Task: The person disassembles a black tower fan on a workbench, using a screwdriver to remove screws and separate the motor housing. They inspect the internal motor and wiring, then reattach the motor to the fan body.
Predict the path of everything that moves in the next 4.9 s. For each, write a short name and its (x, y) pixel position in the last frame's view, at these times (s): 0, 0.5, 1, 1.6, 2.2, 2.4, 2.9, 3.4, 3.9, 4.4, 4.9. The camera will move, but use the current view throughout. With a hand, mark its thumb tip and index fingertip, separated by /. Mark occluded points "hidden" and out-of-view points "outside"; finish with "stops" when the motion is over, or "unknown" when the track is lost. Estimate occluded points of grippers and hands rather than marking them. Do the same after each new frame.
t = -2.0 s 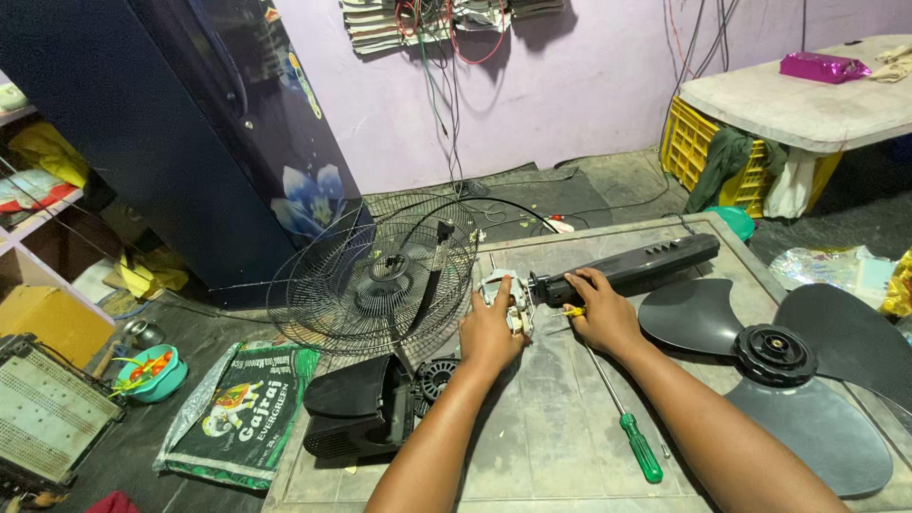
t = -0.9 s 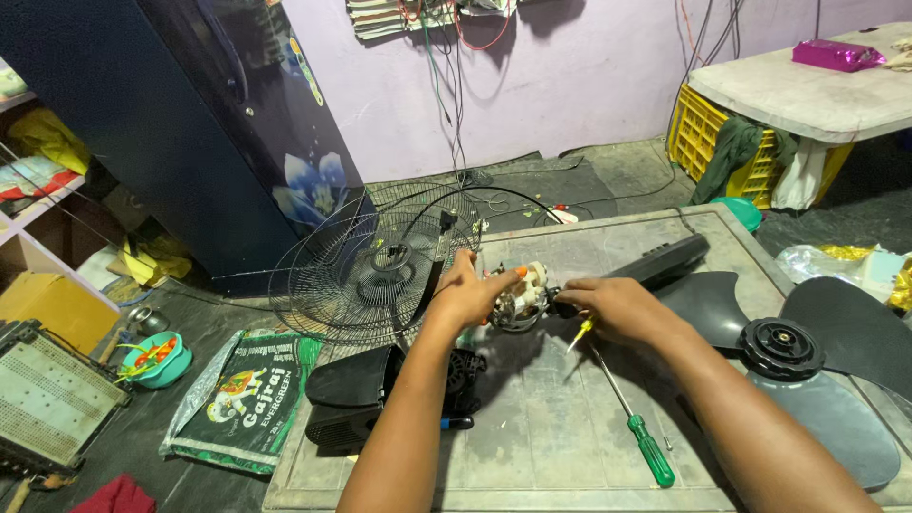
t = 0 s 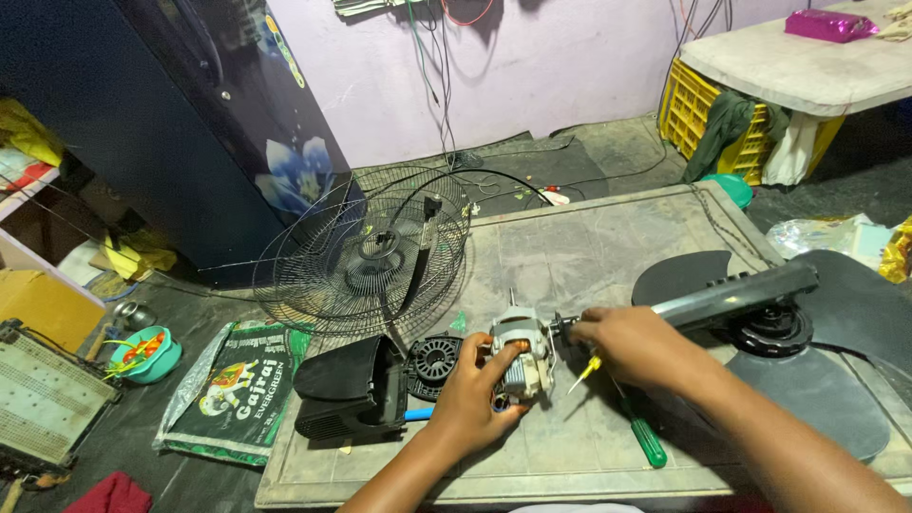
black fan stand column: (691, 309) (671, 315) (693, 346) stops
small yellow screwdriver: (587, 372) (583, 375) (597, 389) (588, 389) (576, 396) stops
left hand: (523, 412)/(516, 347) (550, 412)/(539, 366) (549, 409)/(541, 370) (547, 409)/(543, 372) (544, 411)/(540, 374) stops
right hand: (599, 358)/(571, 336) (588, 398)/(576, 359) (603, 394)/(602, 396) (589, 385)/(589, 395) (587, 405)/(586, 400) (591, 418)/(584, 396) (570, 394)/(575, 419) (582, 417)/(581, 395) (575, 397)/(581, 408) (597, 420)/(572, 395) (579, 404)/(579, 402)

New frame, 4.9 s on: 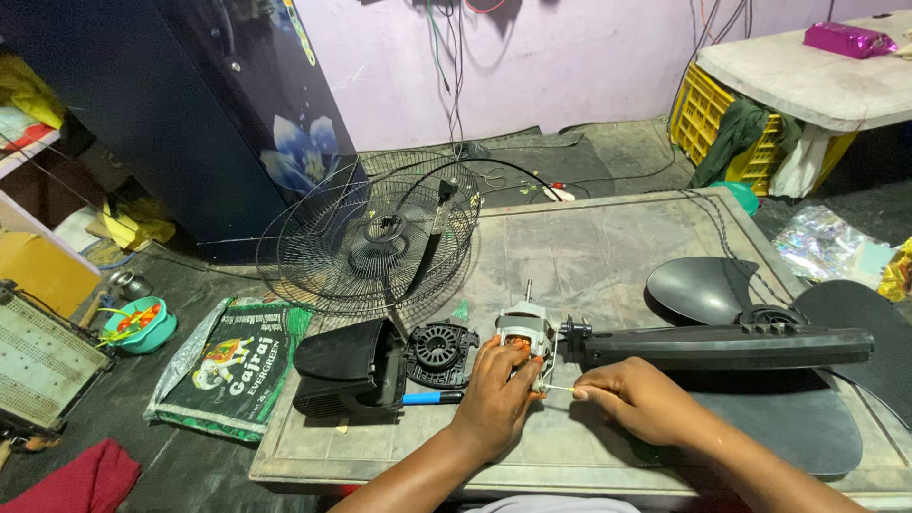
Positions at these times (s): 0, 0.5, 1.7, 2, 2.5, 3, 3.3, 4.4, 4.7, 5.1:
small yellow screwdriver: (574, 390) (576, 390) (582, 385) (584, 419) (591, 432) stops
long green-handled screwdriver: (644, 452) (644, 452) (644, 452) (640, 427) (634, 398) (695, 416) (676, 399) (672, 403) (674, 407) (681, 395)
right hand: (579, 395)/(579, 393) (583, 391)/(579, 383) (595, 397)/(581, 382) (590, 428)/(584, 409) (641, 423)/(646, 399) (713, 426)/(686, 406) (679, 406)/(663, 386) (676, 402)/(661, 399) (670, 401)/(697, 418) (666, 409)/(665, 380)

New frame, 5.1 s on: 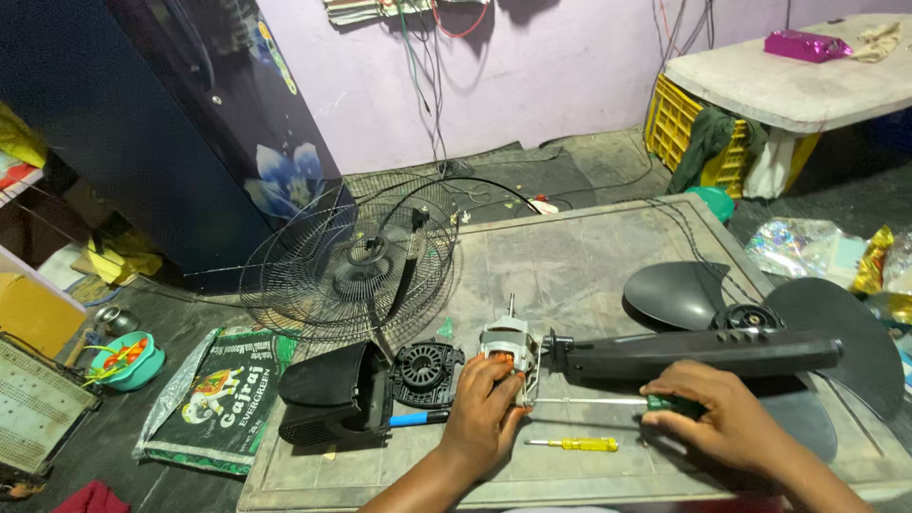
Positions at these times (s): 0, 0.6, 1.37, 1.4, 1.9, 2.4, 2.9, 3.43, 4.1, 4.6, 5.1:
long green-handled screwdriver: (646, 403) (646, 410) (649, 418) (649, 415) (647, 410) (647, 414) (648, 416) (646, 413) (643, 408) (642, 411) (639, 428)
left hand: (525, 412)/(520, 379) (525, 417)/(520, 384) (526, 417)/(522, 382) (526, 417)/(521, 382) (531, 417)/(524, 385) (533, 414)/(530, 392) (532, 416)/(530, 400) (529, 419)/(529, 400) (529, 416)/(530, 398) (526, 416)/(525, 389) (510, 421)/(510, 370)
right hand: (650, 418)/(647, 389) (664, 414)/(661, 404) (665, 420)/(664, 414) (666, 424)/(661, 411) (664, 408)/(654, 399) (670, 405)/(655, 402) (673, 414)/(678, 423) (669, 413)/(670, 417) (660, 420)/(662, 397) (659, 424)/(663, 400) (658, 441)/(660, 412)

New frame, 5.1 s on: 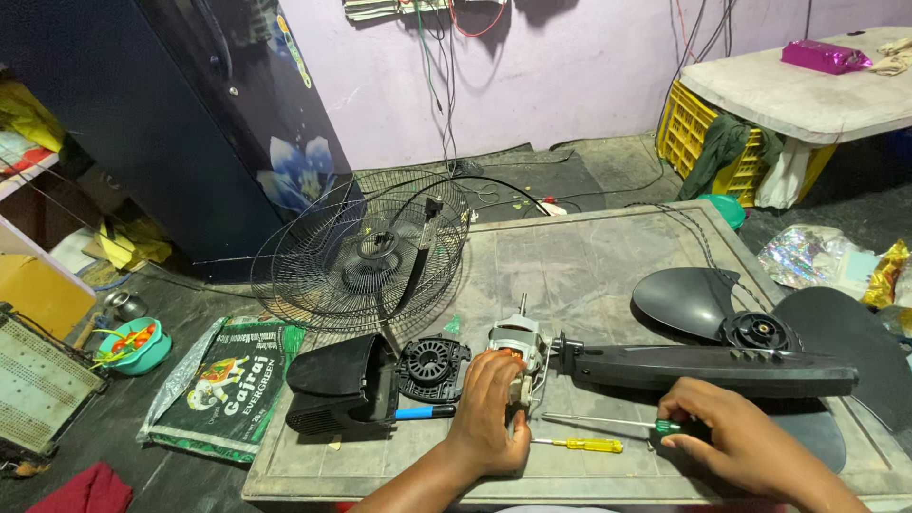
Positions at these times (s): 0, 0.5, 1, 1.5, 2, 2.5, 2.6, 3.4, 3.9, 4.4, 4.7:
long green-handled screwdriver: (657, 426) (615, 400) stops
left hand: (516, 416)/(519, 365) (511, 416)/(515, 364) (507, 417)/(516, 368) (518, 414)/(523, 379) (525, 412)/(523, 378) (522, 407)/(525, 378) (524, 410)/(525, 378) (525, 409)/(527, 374) (527, 411)/(528, 373) (538, 414)/(528, 376) (526, 416)/(529, 374)
right hand: (664, 442)/(667, 414) (608, 444)/(609, 422) (539, 409)/(537, 398) (567, 434)/(559, 419) (540, 416)/(540, 381) (546, 419)/(549, 392) (548, 424)/(549, 394) (546, 424)/(548, 405) (547, 412)/(555, 371) (570, 387)/(568, 350) (571, 386)/(569, 354)

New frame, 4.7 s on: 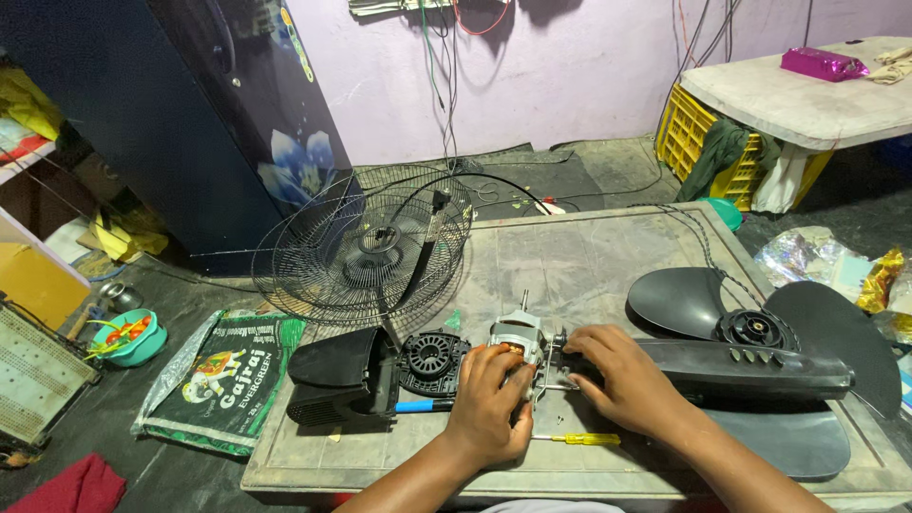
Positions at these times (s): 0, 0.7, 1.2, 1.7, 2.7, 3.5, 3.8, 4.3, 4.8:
silver fan motor: (517, 352) (515, 350) (509, 355) (511, 351) (517, 304) stops
left hand: (527, 410)/(530, 368) (528, 408)/(527, 363) (492, 408)/(494, 339) (510, 389)/(493, 327) (545, 329)/(498, 273) (540, 328)/(497, 276) (538, 335)/(496, 282) (530, 325)/(492, 299) (532, 324)/(492, 302)
right hand: (572, 381)/(570, 350) (539, 411)/(539, 374) (518, 400)/(528, 372) (527, 349)/(539, 392) (552, 303)/(541, 275) (543, 280)/(552, 304) (548, 312)/(546, 285) stops

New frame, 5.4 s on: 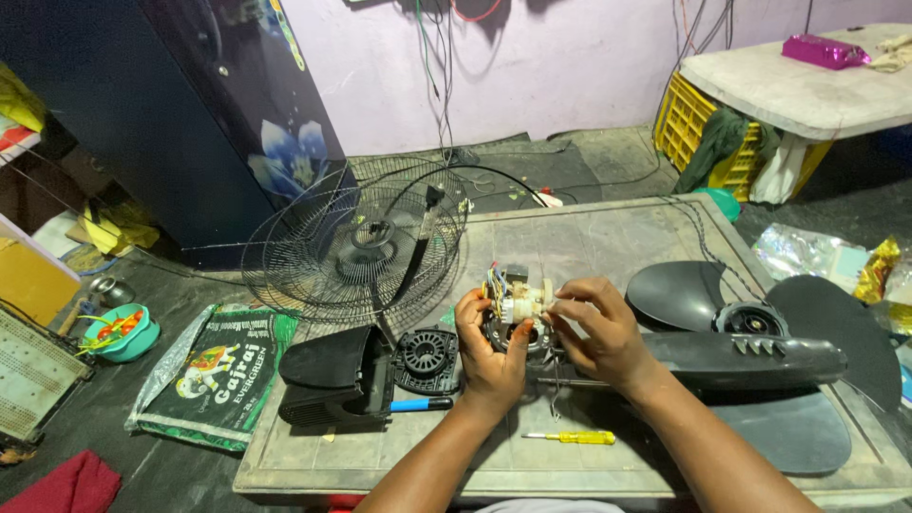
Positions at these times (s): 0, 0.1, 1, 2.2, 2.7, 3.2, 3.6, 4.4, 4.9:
left hand: (530, 327)/(487, 301) (529, 327)/(488, 301) (533, 340)/(475, 289) (538, 344)/(486, 289) stops
right hand: (552, 320)/(554, 306) (549, 322)/(554, 307) (550, 320)/(547, 284) stops

